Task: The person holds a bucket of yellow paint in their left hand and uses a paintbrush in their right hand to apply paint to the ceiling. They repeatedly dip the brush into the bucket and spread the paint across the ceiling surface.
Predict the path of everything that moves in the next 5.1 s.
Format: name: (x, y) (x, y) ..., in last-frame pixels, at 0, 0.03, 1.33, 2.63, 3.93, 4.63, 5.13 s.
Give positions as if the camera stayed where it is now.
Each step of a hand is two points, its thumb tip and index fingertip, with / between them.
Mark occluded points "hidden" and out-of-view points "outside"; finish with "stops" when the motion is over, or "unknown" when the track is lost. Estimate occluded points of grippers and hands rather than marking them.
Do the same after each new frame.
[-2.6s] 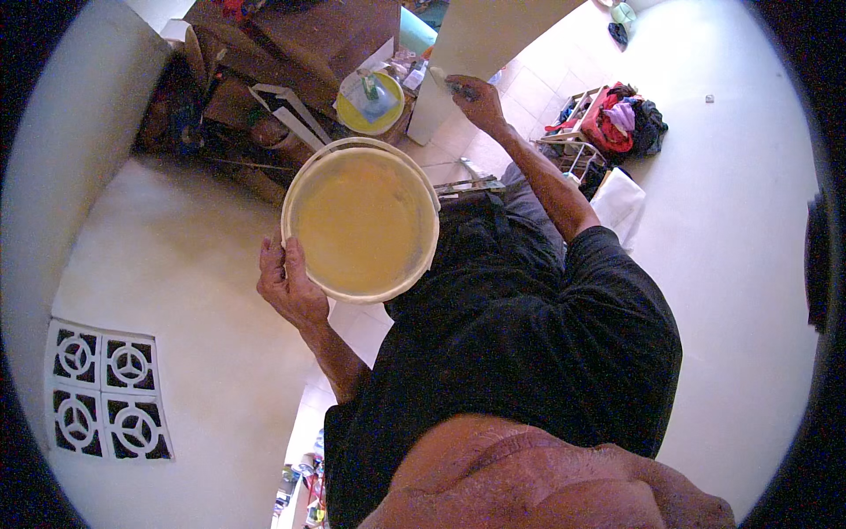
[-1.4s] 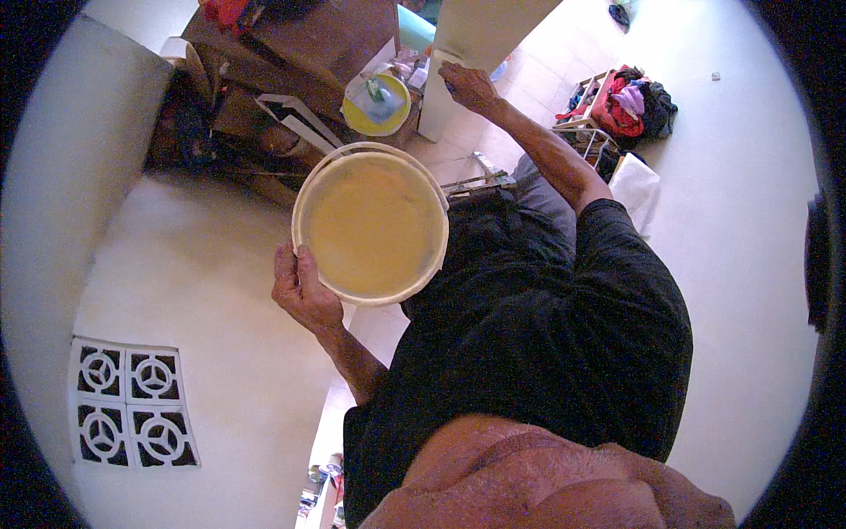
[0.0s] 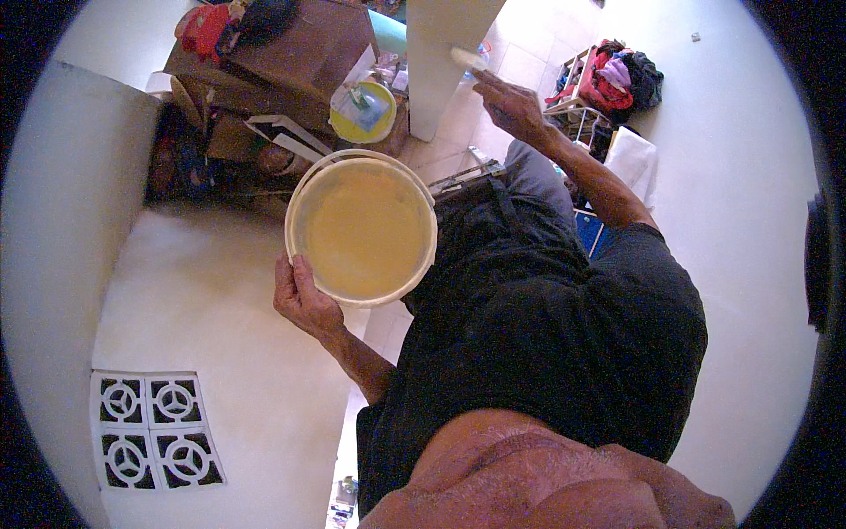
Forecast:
white paint bucket with red label: (361, 229) (359, 230) (366, 222) (359, 235) (334, 233) (281, 223) (289, 218)
paintbrush with teal handle: (473, 66) (471, 68) (360, 93) (341, 203) (302, 201) (262, 245) (260, 217)
left hand: (294, 258)/(303, 252) (292, 259)/(302, 253) (318, 241)/(310, 229) (299, 268)/(293, 249) (295, 310)/(301, 253) (264, 309)/(253, 263) (270, 300)/(261, 265)
right hand: (487, 97)/(477, 84) (481, 99)/(470, 84) (408, 40)/(391, 17) (341, 176)/(335, 163) (312, 184)/(296, 167) (276, 252)/(246, 244) (264, 229)/(257, 189)

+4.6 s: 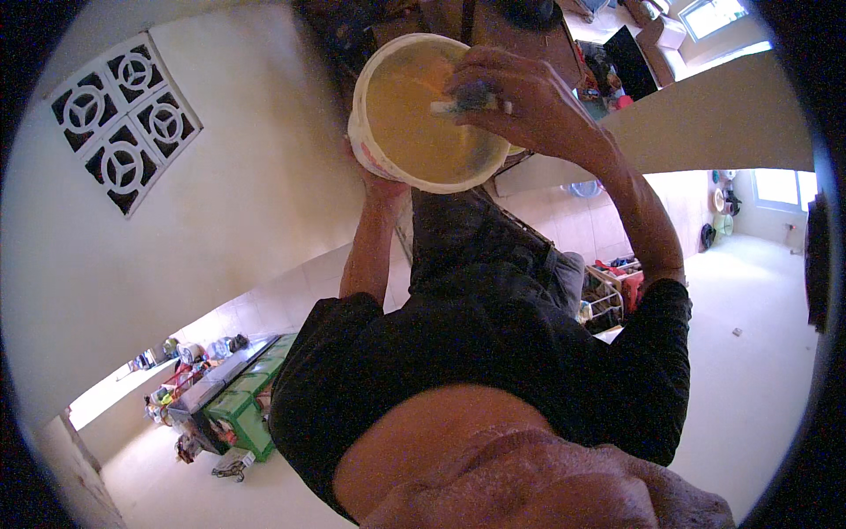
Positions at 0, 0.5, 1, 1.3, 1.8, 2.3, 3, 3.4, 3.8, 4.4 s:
white paint bucket with red label: (428, 115) (423, 121) (412, 89) (398, 81) (385, 94) (378, 107) (370, 108) (373, 107) (380, 83) (389, 47)
paintbrush with teal handle: (465, 103) (441, 94) (434, 62) (429, 58) (406, 65) (382, 76) (369, 95) (375, 86) (382, 48) (398, 13)
left hand: (344, 142)/(376, 111) (342, 146)/(363, 121) (336, 122)/(365, 97) (327, 123)/(355, 96) (313, 148)/(337, 115) (295, 164)/(317, 124) (294, 161)/(319, 117) (301, 157)/(329, 115) (307, 134)/(339, 93) (308, 110)/(348, 66)
right hand: (466, 117)/(459, 90) (437, 102)/(458, 81) (425, 70)/(462, 63) (423, 60)/(451, 47) (399, 61)/(415, 41) (376, 84)/(405, 63) (381, 79)/(395, 67) (387, 55)/(404, 59) (402, 14)/(412, 18) outside

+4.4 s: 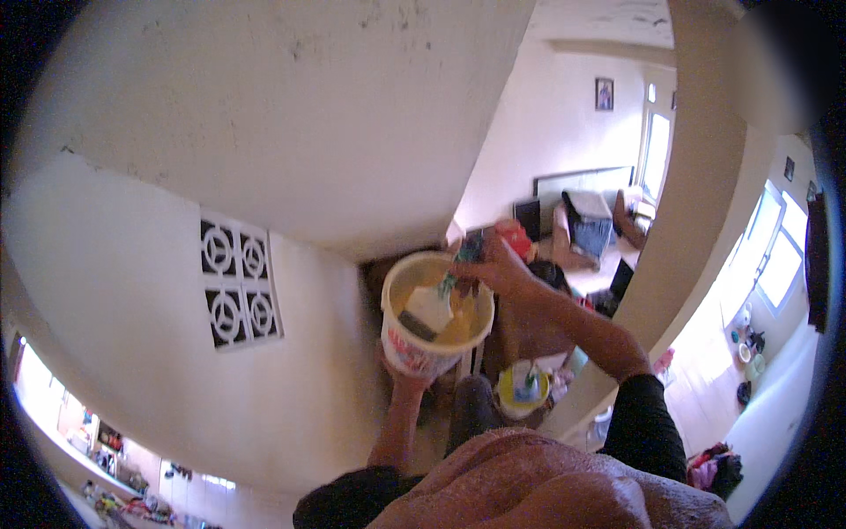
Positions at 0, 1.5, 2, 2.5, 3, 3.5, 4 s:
white paint bucket with red label: (436, 313) (426, 329) (415, 330) (443, 334) (440, 334) hidden hidden
paintbrush with teal handle: (443, 290) (442, 287) (440, 318) (451, 313) (447, 312) (456, 305) (452, 283)
left hand: (379, 346)/(409, 324) (354, 364)/(395, 335) (363, 349)/(401, 328) stops
right hand: (454, 267)/(456, 262) (437, 292)/(451, 278) (434, 306)/(453, 297) (446, 311)/(463, 302) (440, 306)/(456, 299) (463, 297)/(472, 298) (466, 297)/(466, 283)

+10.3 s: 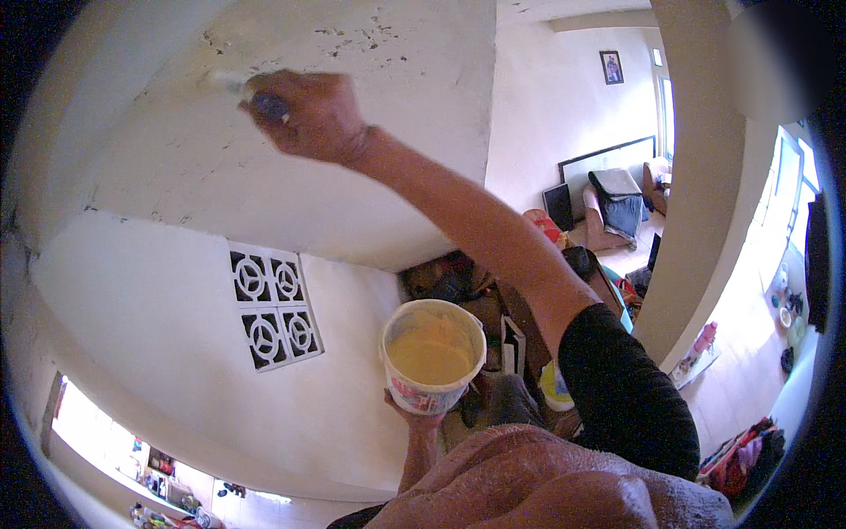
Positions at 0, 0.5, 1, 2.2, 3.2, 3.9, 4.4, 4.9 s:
white paint bucket with red label: hidden hidden (448, 345) (466, 347) (460, 343) hidden hidden hidden
paintbrush with teal handle: (247, 93) (587, 56) (465, 322) (479, 329) (474, 331) (459, 314) (327, 76) (513, 16)
right hand: (263, 104)/(266, 84) (576, 63)/(569, 61) (473, 311)/(475, 305) (481, 320)/(485, 320) (483, 322)/(483, 314) (473, 295)/(475, 295) (357, 78)/(359, 68) (501, 24)/(509, 17)

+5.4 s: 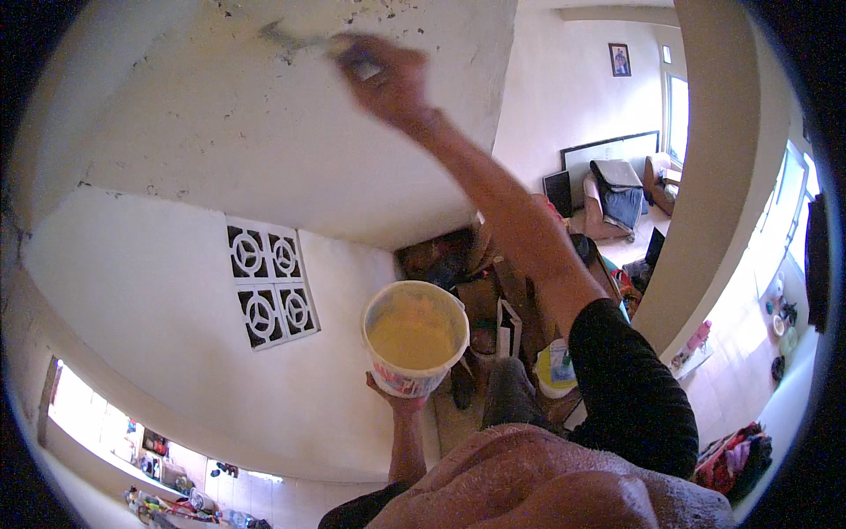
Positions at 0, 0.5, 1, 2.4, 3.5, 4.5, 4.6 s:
paintbrush with teal handle: (328, 46) (433, 35) (490, 24) (441, 315) (443, 304) (458, 251) (448, 188)
right hand: (339, 64)/(343, 45) (426, 44)/(436, 31) (501, 36)/(507, 28) (433, 311)/(456, 306) (461, 309)/(456, 298) (476, 247)/(476, 229) (469, 196)/(468, 178)

